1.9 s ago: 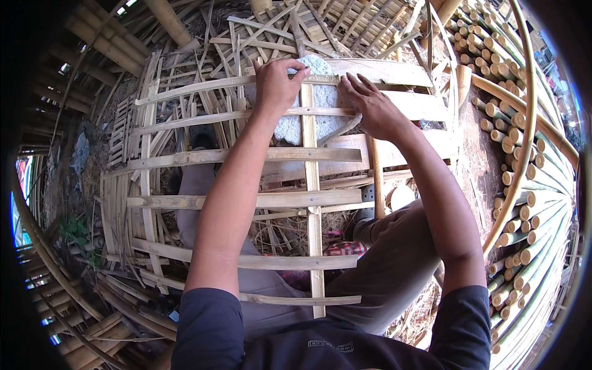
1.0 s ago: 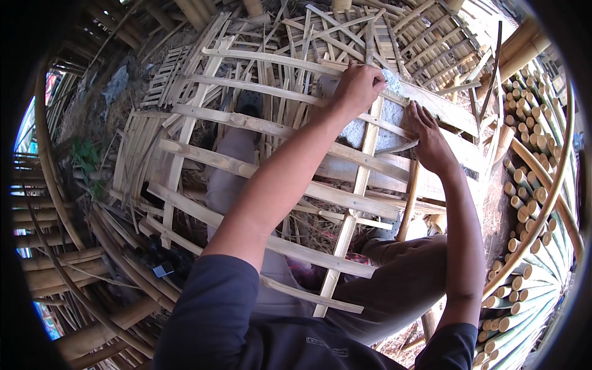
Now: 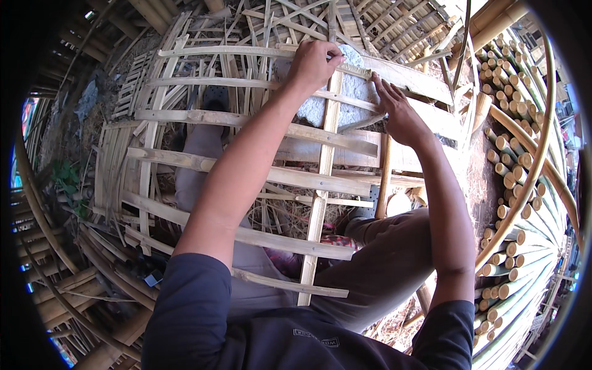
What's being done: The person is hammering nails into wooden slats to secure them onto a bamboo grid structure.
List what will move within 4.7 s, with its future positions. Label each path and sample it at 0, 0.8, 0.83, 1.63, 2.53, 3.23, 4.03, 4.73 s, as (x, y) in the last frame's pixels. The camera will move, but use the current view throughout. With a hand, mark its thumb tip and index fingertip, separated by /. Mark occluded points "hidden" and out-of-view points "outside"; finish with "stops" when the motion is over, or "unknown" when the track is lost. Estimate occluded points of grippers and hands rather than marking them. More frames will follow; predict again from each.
hammer with wooden handle: (386, 164) (394, 160) (395, 159) (414, 84) (378, 80) (373, 80) (375, 74) (372, 71)
right hand: (394, 116)/(374, 73) (389, 150)/(399, 158) (390, 149)/(400, 157) (414, 81)/(412, 91) (382, 81)/(388, 88) (378, 82)/(386, 85) (382, 84)/(390, 90) (385, 76)/(391, 83)

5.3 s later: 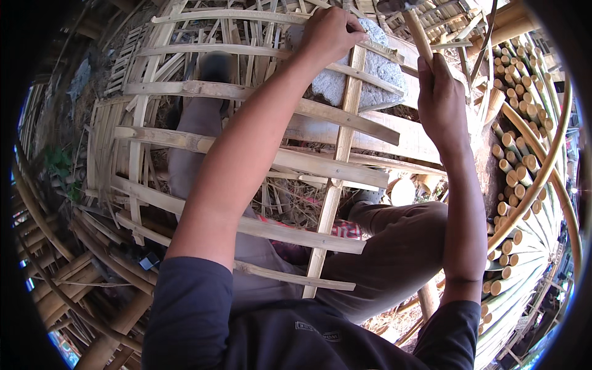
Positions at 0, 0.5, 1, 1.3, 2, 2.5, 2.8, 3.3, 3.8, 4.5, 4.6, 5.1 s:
hammer with wooden handle: (426, 55) (433, 61) (419, 76) (419, 77) (428, 56) (418, 59) (429, 51) (419, 58) (420, 63) (436, 56) (417, 59) (426, 58)
left hand: (366, 36)/(360, 32) (370, 38)/(359, 32) (368, 39)/(360, 32) (357, 37)/(350, 16) (389, 85)/(378, 43) stops
right hand: (418, 63)/(424, 74) (413, 58)/(430, 75) (394, 56)/(411, 77) (394, 56)/(408, 80) (425, 54)/(427, 66) (416, 63)/(422, 64) (425, 56)/(429, 55) (417, 62)/(423, 69) (418, 60)/(421, 71) (429, 55)/(431, 69) (417, 63)/(422, 72) (422, 60)/(426, 70)

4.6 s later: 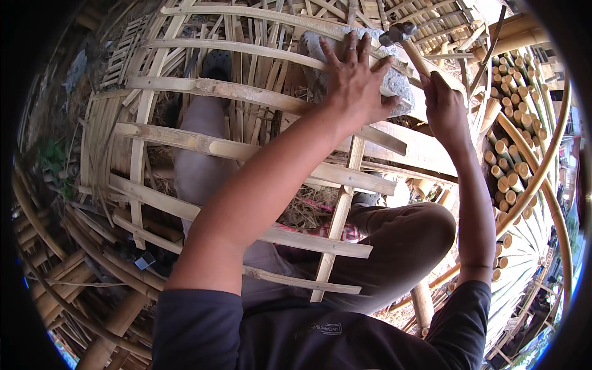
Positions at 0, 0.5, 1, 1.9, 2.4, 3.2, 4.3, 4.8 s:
hammer with wooden handle: (426, 75) (436, 74) (441, 73) (428, 87) (423, 81) (437, 93) (408, 83) (411, 86)
right hand: (427, 78)/(430, 87) (432, 76)/(434, 85) (435, 75)/(436, 87) (429, 81)/(432, 93) (424, 75)/(428, 85) (435, 84)/(432, 97) (406, 84)/(411, 89) (408, 88)/(412, 94)

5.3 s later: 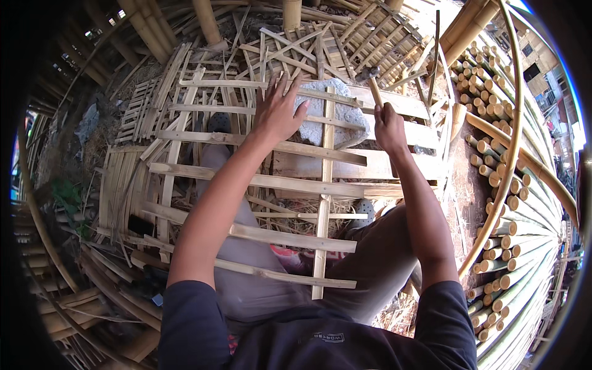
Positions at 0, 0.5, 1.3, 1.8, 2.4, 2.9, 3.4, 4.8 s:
bamboo slat grid: (261, 163) (250, 196) (255, 177) (258, 179) (259, 176) stops
hammer with wooden handle: (380, 107) (397, 117) (396, 114) (399, 117) (396, 115) (409, 131) (420, 169) (370, 177)
left hand: (304, 102)/(297, 77) (300, 120)/(286, 105) (279, 112)/(271, 101) (281, 113)/(276, 106) (281, 113)/(272, 110) stops
right hand: (376, 105)/(380, 115) (392, 105)/(392, 122) (388, 102)/(389, 118) (394, 105)/(394, 119) (391, 106)/(390, 118) (394, 129)/(402, 126) (414, 174)/(413, 164) (370, 179)/(371, 178)

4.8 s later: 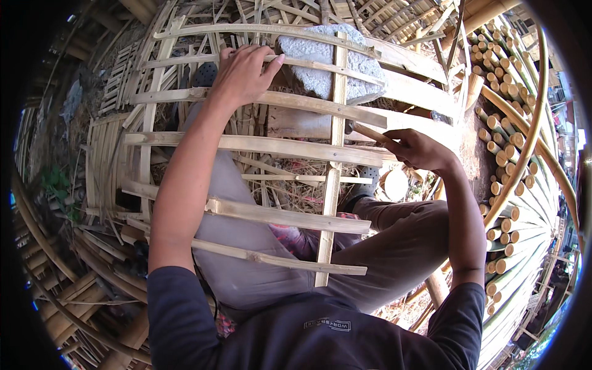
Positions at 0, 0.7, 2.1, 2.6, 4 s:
hammer with wooden handle: (386, 142) (384, 145) (382, 150) (382, 149) (413, 89)
right hand: (387, 144)/(386, 141) (382, 146)/(383, 144) (383, 156)/(383, 151) (383, 156)/(379, 153) (412, 91)/(416, 90)

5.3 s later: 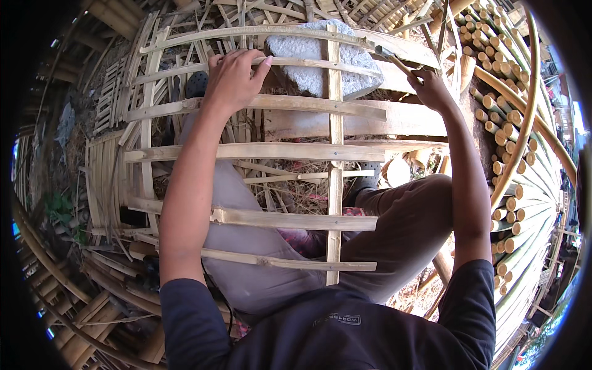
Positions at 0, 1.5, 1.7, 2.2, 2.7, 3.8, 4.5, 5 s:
bamboo slat grid: (256, 142) (258, 142) (251, 141) (243, 145) (240, 170) hidden (228, 31) (264, 92)
hammer with wooden handle: (410, 75) (404, 95) (401, 101) (391, 95) stops
left hand: (269, 61)/(259, 57) (270, 62)/(260, 57) (271, 61)/(261, 55) (257, 36)/(231, 41) outside unknown
right hand: (406, 77)/(408, 74) (395, 91)/(400, 89) (388, 101)/(396, 88) (392, 92)/(401, 76) (389, 89)/(395, 71) (429, 170)/(417, 153) (434, 85)/(403, 81) (451, 90)/(402, 83)

